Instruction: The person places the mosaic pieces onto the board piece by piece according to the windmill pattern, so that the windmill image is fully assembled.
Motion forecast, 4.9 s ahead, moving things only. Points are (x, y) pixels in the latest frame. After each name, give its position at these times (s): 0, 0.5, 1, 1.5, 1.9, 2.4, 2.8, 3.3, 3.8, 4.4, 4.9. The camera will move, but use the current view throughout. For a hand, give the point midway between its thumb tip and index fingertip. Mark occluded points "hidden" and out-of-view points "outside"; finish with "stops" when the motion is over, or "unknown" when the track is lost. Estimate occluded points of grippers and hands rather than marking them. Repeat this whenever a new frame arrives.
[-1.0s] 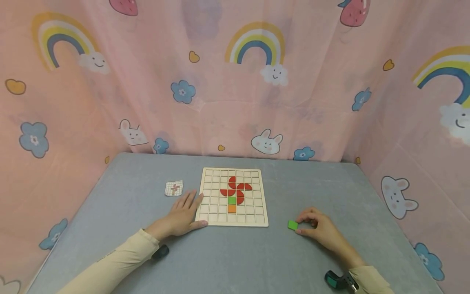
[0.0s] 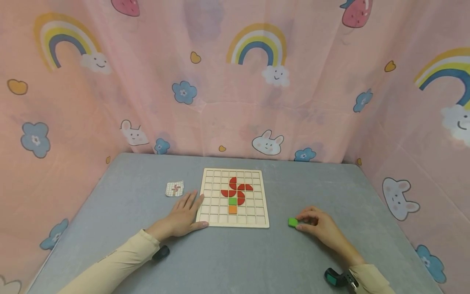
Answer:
green square mosaic tile: (293, 222) (285, 218) (271, 217) (257, 217) (250, 218) (244, 217) (240, 218) (236, 218) stops
right hand: (301, 221) (293, 218) (279, 216) (265, 216) (259, 216) (253, 216) (249, 216) (244, 217) stops

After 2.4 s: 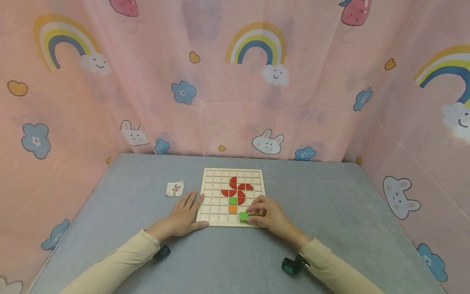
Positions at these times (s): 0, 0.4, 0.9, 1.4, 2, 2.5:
green square mosaic tile: (244, 216) (240, 217) (236, 218) stops
right hand: (253, 215) (249, 216) (244, 216) stops

